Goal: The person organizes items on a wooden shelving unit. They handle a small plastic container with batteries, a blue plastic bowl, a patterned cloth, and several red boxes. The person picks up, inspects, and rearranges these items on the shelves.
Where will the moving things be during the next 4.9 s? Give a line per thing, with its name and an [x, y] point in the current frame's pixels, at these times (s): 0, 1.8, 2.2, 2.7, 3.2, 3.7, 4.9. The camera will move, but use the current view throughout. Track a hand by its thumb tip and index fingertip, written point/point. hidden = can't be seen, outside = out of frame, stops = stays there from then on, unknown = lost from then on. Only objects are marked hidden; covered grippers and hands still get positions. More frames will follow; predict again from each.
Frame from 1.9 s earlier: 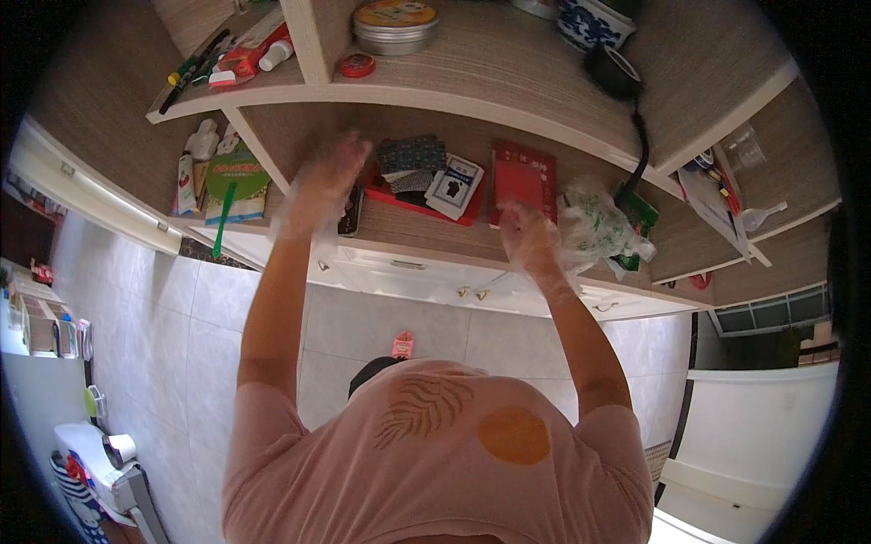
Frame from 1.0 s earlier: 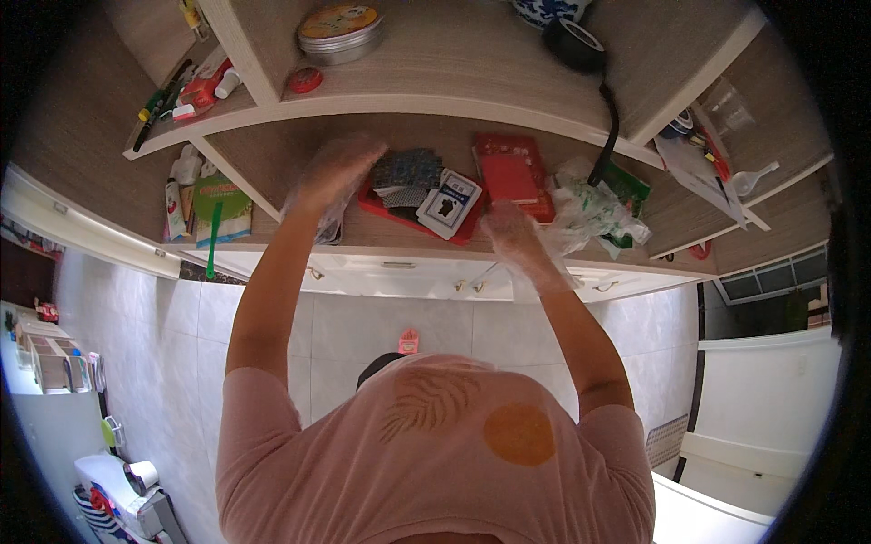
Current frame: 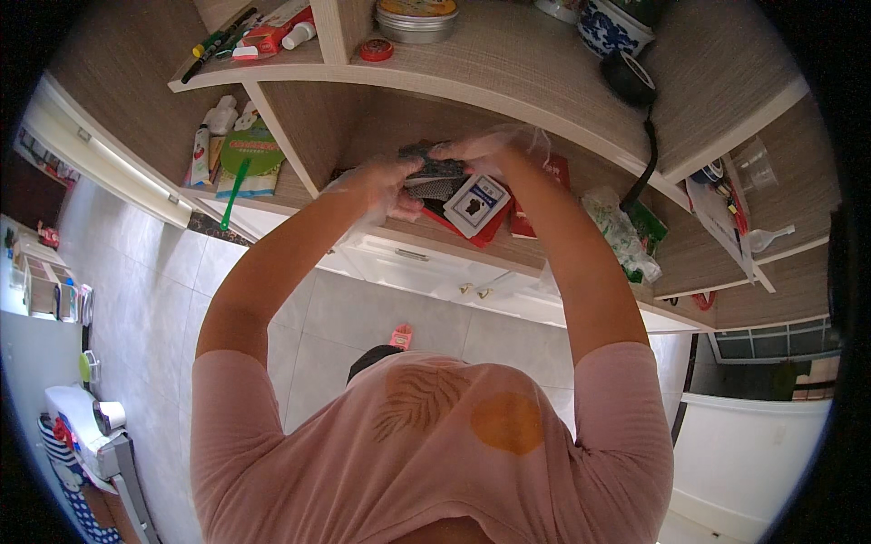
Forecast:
blue patterned playing cards: [429, 160] [408, 165] [395, 163] [393, 216] [430, 214] [389, 279] [381, 356]
gray checkered playing cards: [433, 186] [415, 198] [403, 194] [431, 220] [470, 223] [446, 272] hidden
white and blue card box: [476, 204] [476, 204] [476, 204] [474, 207] [467, 222] [458, 241] [559, 368]
left hand: [424, 159]/[420, 179] [419, 168]/[414, 169] [397, 166]/[397, 168] [388, 221]/[402, 207] [430, 217]/[438, 207] [392, 285]/[409, 255] [373, 361]/[362, 316]
right hand: [427, 154]/[433, 150] [406, 160]/[414, 164] [418, 143]/[416, 152] [476, 205]/[497, 195] [479, 216]/[481, 196] [459, 244]/[456, 229] [520, 346]/[512, 313]

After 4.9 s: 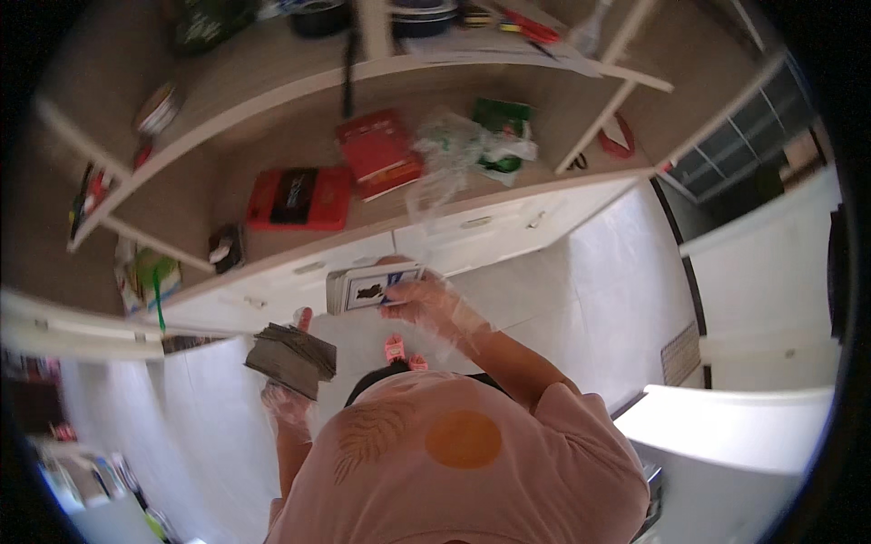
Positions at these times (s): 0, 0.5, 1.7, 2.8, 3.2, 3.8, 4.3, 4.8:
blue patterned playing cards: [288, 360] [404, 284] [540, 211] [584, 196] [589, 198] [609, 170] [604, 160] [605, 161]
gray checkered playing cards: hidden [445, 295] [565, 210] [602, 190] [605, 188] [613, 152] [602, 144] [605, 143]
white and blue card box: [374, 287] [518, 278] [655, 157] [671, 149] stops
round red plastic tray: hidden [618, 136] [618, 136] [611, 128] [609, 124] [612, 115] stops
white paper sheet: hidden [616, 126] [616, 126] [603, 121] [600, 110] [607, 101] stops
left hand: [311, 373]/[291, 341] [395, 305]/[406, 279] [549, 223]/[536, 209] [592, 202]/[576, 191] [600, 204]/[579, 192] [616, 184]/[591, 162] [597, 175]/[585, 142] [596, 175]/[584, 140]
right hand: [393, 289]/[378, 266] [485, 286]/[475, 270] [643, 171]/[647, 174] [587, 151]/[595, 137] [559, 109]/[560, 99] [638, 184]/[615, 147] [610, 174]/[612, 142] [617, 154]/[605, 136]

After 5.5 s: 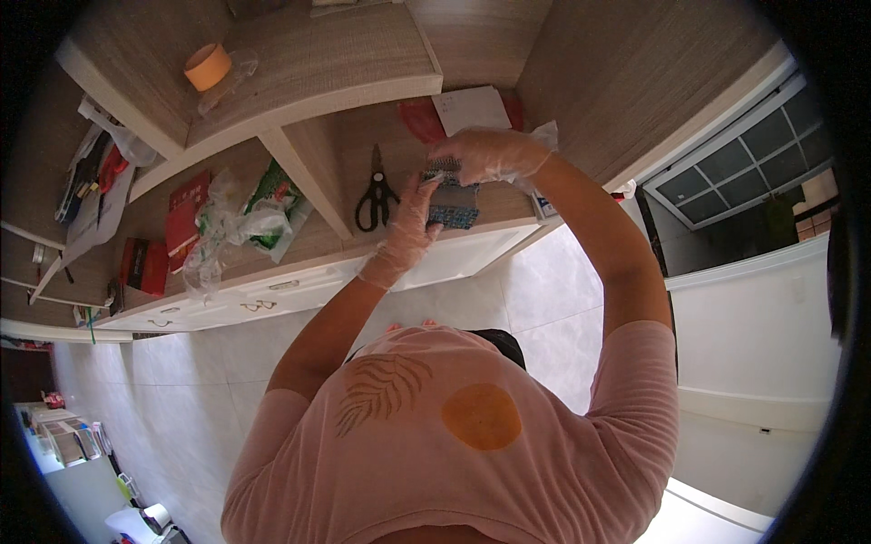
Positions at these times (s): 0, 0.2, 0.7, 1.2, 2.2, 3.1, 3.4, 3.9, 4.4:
blue patterned playing cards: [452, 208] [456, 210] [448, 217] [417, 197] [433, 196] [436, 204] stops
gray checkered playing cards: [444, 167] [440, 173] [474, 156] [493, 191] [488, 196] [488, 196] [488, 196] [488, 196] hidden
clear plastic bag with small items: [225, 231] [225, 231] [225, 231] [225, 231] [225, 231] [225, 231] [225, 231] [222, 234] [188, 226]
left hand: [438, 225]/[438, 180] [440, 227]/[441, 182] [430, 232]/[439, 198] [424, 200]/[426, 191] [425, 215]/[404, 175] [434, 237]/[447, 167] [378, 267]/[362, 235] [219, 403]/[215, 396] [167, 384]/[148, 367]
right hand: [463, 177]/[436, 157] [461, 183]/[435, 165] [486, 172]/[490, 145] [495, 200]/[511, 185] [432, 216]/[442, 187] [466, 240]/[464, 216] [416, 266]/[405, 253] [239, 222]/[224, 201] [184, 185]/[187, 196]

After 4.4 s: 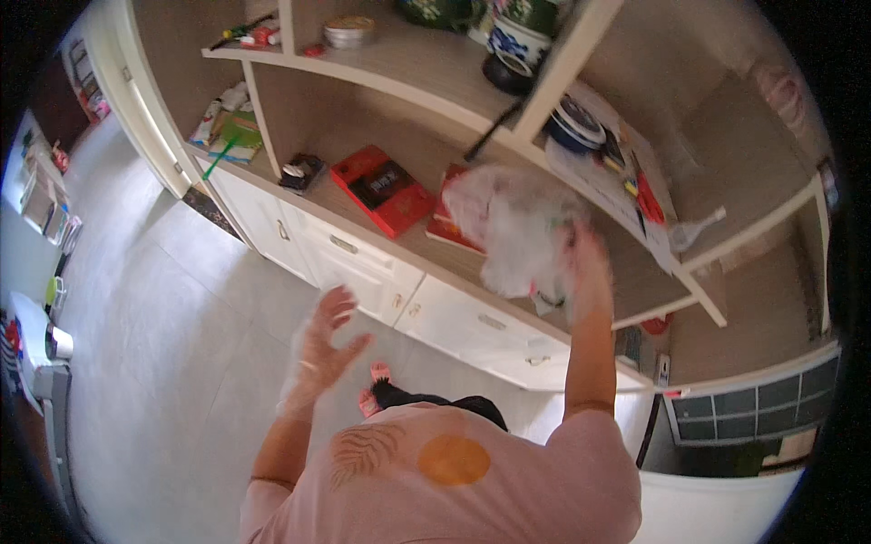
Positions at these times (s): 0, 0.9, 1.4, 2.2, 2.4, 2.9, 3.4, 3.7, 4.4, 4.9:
clear plastic bag with small items: [510, 228] [287, 239] [301, 298] [292, 281] [294, 288] [295, 304] [306, 270] [365, 249] [404, 4] [390, 7]
left hand: [365, 333]/[345, 295] [279, 304]/[301, 284] [282, 295]/[293, 276] [280, 261]/[276, 250] [284, 276]/[284, 270] [282, 279]/[285, 265] [286, 260]/[279, 255] [254, 243]/[256, 239] [228, 251]/[227, 248] [225, 253]/[223, 249]
right hand: [567, 217]/[556, 222] [279, 215]/[285, 189] [307, 305]/[309, 284] [295, 304]/[298, 297] [300, 290]/[300, 283] [305, 284]/[305, 276] [290, 266]/[302, 250] [330, 259]/[384, 211] [422, 23]/outside [417, 15]/outside

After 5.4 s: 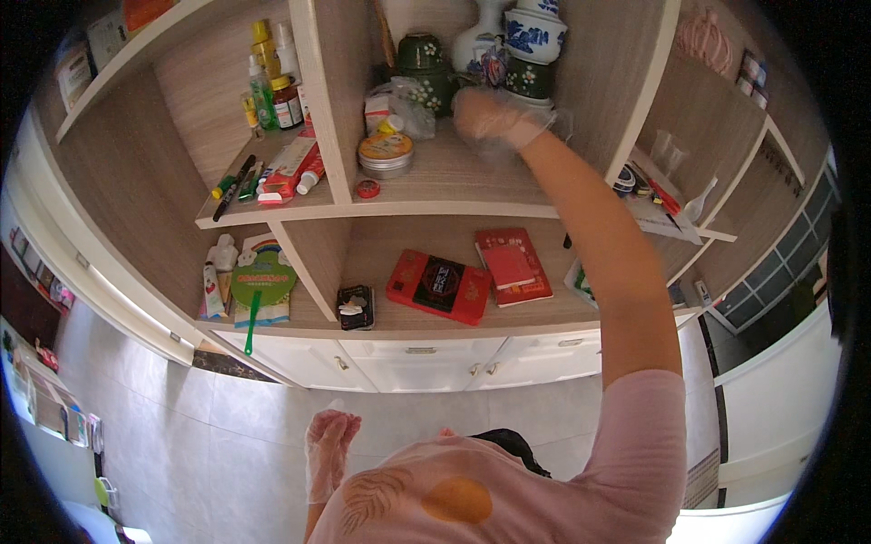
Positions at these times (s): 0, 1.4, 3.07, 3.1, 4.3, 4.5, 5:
red tin box base: [438, 295] [428, 295] [359, 396] [358, 391] [313, 416] [320, 412] [319, 408]
red tin lid with black band: [440, 284] [432, 284] [430, 342] [428, 340] [440, 289] stops
dark square packet: hidden hidden [342, 366] [337, 375] [299, 396] [279, 409] [253, 380]
bunch of dark square packets: hidden hidden [334, 408] [327, 417] [273, 441] [284, 439] [277, 435]
left hand: [340, 419]/[338, 415] [419, 392]/[419, 390] [322, 416]/[372, 355] [319, 416]/[370, 354] [277, 448]/[306, 392] [285, 443]/[317, 387] [277, 449]/[325, 375]
right hand: [469, 123]/[471, 122] [452, 316]/[446, 265] [453, 382]/[440, 353] [451, 383]/[440, 351] [364, 366]/[348, 346] [339, 395]/[306, 381] [319, 343]/[310, 336]

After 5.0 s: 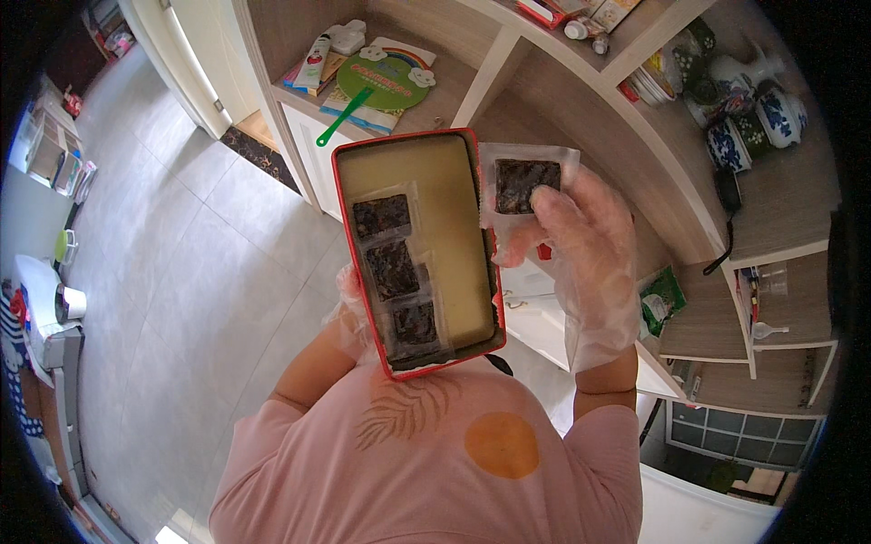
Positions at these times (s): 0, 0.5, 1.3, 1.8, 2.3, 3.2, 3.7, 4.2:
red tin box base: [419, 253] [422, 254] [448, 229] [467, 284] [469, 306] [484, 292] [474, 278] [445, 257]
red tin lid with black band: [544, 250] [544, 250] [544, 250] [544, 250] [544, 250] [544, 250] [635, 227] [550, 231]
dark square packet: [527, 185] [530, 201] [422, 257] [457, 307] [469, 327] [655, 279] [642, 283] [642, 283]
bunch of dark square packets: [395, 269] [399, 275] [420, 274] [456, 323] [469, 338] [646, 281] [642, 263] [642, 263]
left hand: [337, 278]/[435, 217] [347, 275]/[467, 212] [381, 228]/[438, 215] [433, 257]/[470, 265] [446, 276]/[466, 296] [457, 260]/[477, 267] [446, 258]/[459, 259] [418, 247]/[442, 240]
right hand: [543, 190]/[514, 172] [537, 218]/[536, 191] [448, 289]/[443, 230] [456, 307]/[457, 264] [460, 345]/[452, 314] [647, 272]/[653, 262] [552, 232]/[579, 201] [505, 287]/[526, 225]

